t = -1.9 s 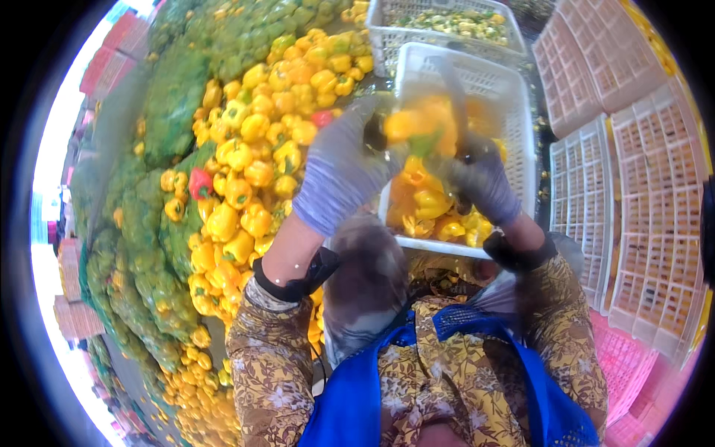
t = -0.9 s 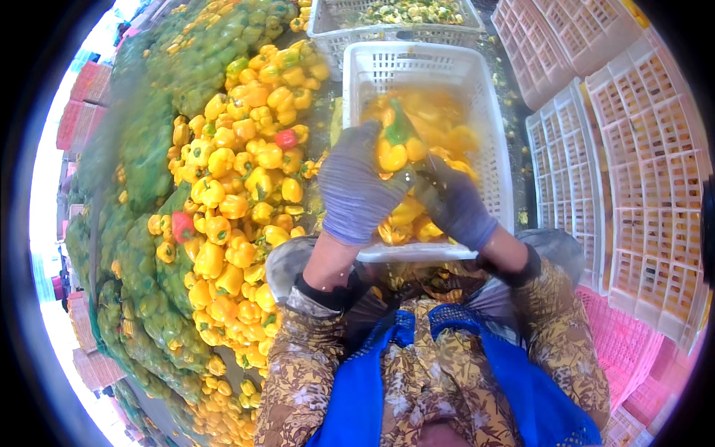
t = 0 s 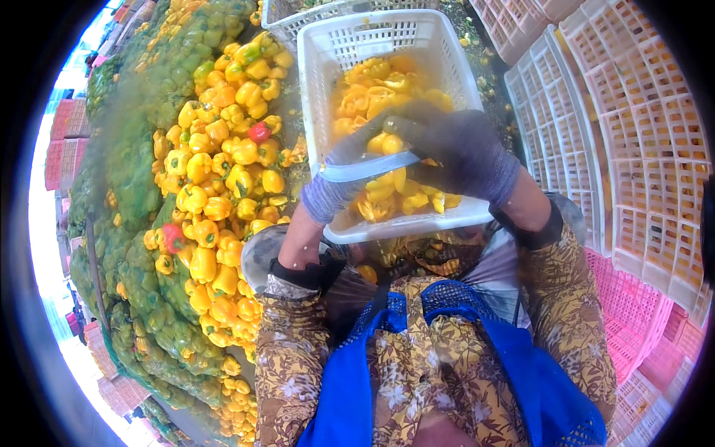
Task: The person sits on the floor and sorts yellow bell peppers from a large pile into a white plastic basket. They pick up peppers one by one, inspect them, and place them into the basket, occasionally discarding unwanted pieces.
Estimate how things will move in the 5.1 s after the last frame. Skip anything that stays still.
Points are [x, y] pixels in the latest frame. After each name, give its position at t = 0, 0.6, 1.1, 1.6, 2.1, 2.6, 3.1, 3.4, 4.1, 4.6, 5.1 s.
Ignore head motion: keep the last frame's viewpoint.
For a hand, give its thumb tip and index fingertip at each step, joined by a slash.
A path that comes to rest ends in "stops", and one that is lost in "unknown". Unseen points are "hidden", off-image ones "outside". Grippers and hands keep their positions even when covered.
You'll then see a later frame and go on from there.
curved knife: [378, 167] hidden hidden [368, 112] [375, 112] [383, 111] [367, 118] [364, 121] [304, 158] [364, 113] [385, 142]
yellow bell pepper: [388, 143] [387, 150] [389, 132] [383, 155] [378, 157] hidden hidden hidden hidden hidden hidden
yellow bell pepper: hidden hidden hidden hidden hidden hidden hidden hidden [255, 207] [324, 171] [331, 153]
left hand: [396, 157]/[393, 112] [381, 152]/[389, 130] [388, 156]/[366, 112] [367, 168]/[369, 143] [347, 191]/[328, 141] [323, 268]/[314, 260] [372, 277]/[363, 270] [376, 274]/[366, 266] [267, 226]/[230, 197] [296, 206]/[304, 142] [354, 160]/[303, 119]
right hand: [412, 163]/[390, 128] [400, 160]/[409, 117] [401, 155]/[403, 116] [384, 170]/[401, 150] [439, 47]/[424, 45] [365, 141]/[366, 125] [375, 157]/[373, 143] [373, 160]/[368, 144] [314, 197]/[312, 184] [352, 213]/[324, 119] [393, 163]/[381, 108]

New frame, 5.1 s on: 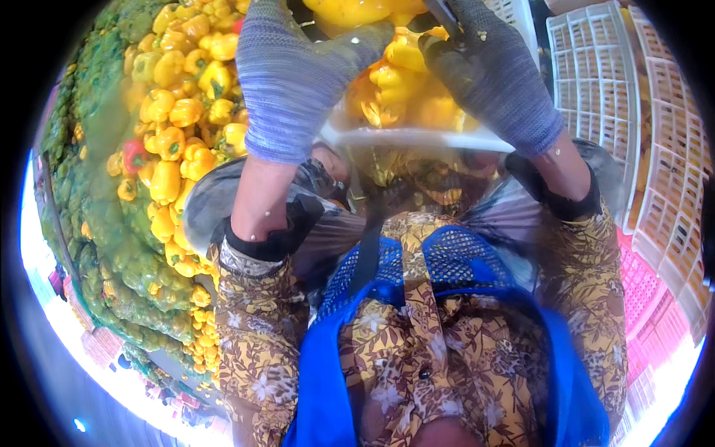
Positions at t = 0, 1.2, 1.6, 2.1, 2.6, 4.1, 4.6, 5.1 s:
curved knife: [444, 16] outside outside outside hidden hidden outside outside
yellow bell pepper: [360, 11] [402, 40] [414, 26] outside [409, 24] hidden hidden hidden
left hand: [399, 21]/outside [355, 43]/[381, 16] [385, 67]/outside [358, 17]/outside [418, 55]/outside [155, 142]/[147, 117] [237, 119]/[223, 105] [227, 85]/[211, 58]
right hand: [449, 45]/outside [457, 33]/[432, 22] [438, 45]/outside [465, 23]/outside [438, 41]/outside unknown

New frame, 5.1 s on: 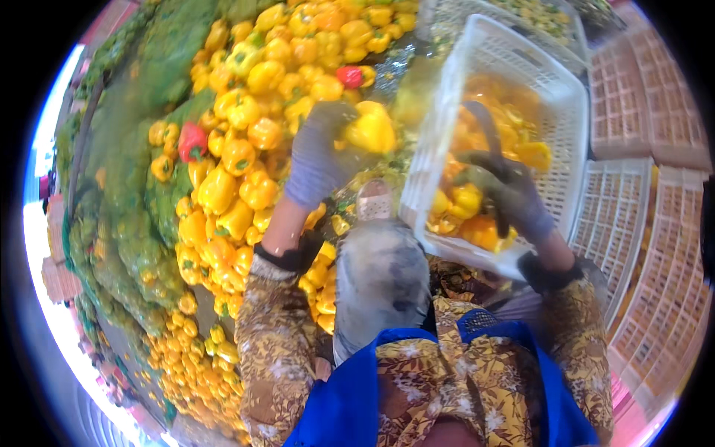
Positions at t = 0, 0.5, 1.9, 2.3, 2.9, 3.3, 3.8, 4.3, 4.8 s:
curved knife: [493, 143] [596, 173] [588, 168] hidden hidden hidden hidden hidden hidden
yellow bell pepper: [370, 127] [562, 180] [525, 225] [518, 183] [522, 161] [529, 177] [524, 168] [502, 152] hidden
left hand: [354, 149]/[354, 116] [567, 230]/[550, 152] [495, 214]/[505, 188] [477, 157]/[484, 140] [469, 138]/[465, 114] [517, 182]/[517, 157] [517, 174]/[518, 149] [494, 157]/[487, 118] [324, 118]/[322, 101]
right hand: [476, 171]/[465, 165] [557, 220]/[567, 141] [567, 237]/[539, 191] [552, 220]/[566, 180] [563, 197]/[589, 156] [536, 198]/[545, 166] [529, 160]/[535, 147] [529, 149]/[526, 147] [518, 158]/[517, 149]

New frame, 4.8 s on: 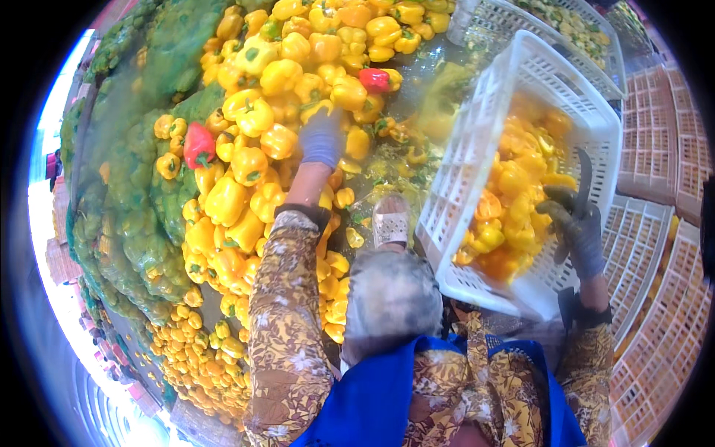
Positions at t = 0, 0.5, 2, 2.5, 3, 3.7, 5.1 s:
curved knife: hidden hidden [585, 204] [576, 250] [631, 194] hidden [509, 185]
yellow bell pepper: hidden hidden [583, 203] [573, 259] [573, 251] [580, 243] hidden
left hand: [341, 128]/[340, 109] [355, 102]/[353, 91] [587, 229]/[578, 149] [569, 280]/[579, 238] [592, 257]/[586, 210] [595, 238]/[587, 201] [372, 148]/[362, 133]
right hand: [552, 206]/[550, 192] [542, 209]/[540, 191] [570, 243]/[560, 246] [584, 257]/[601, 240] [596, 240]/[603, 218] [633, 206]/[631, 195] [517, 229]/[507, 216]

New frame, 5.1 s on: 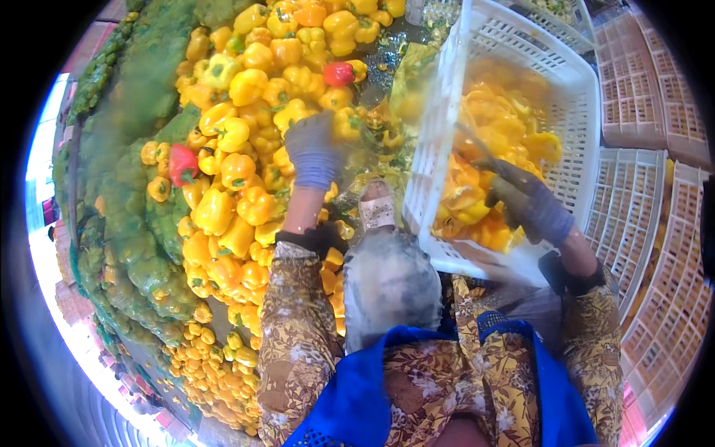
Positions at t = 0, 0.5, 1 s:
curved knife: [480, 148] [524, 163] [561, 201]
yellow bell pepper: [295, 116] [434, 103] [575, 174]
left hand: [343, 138]/[330, 125] [428, 133]/[401, 47] [554, 192]/[576, 137]
right hand: [496, 192]/[485, 181] [519, 220]/[528, 176] [554, 217]/[555, 201]

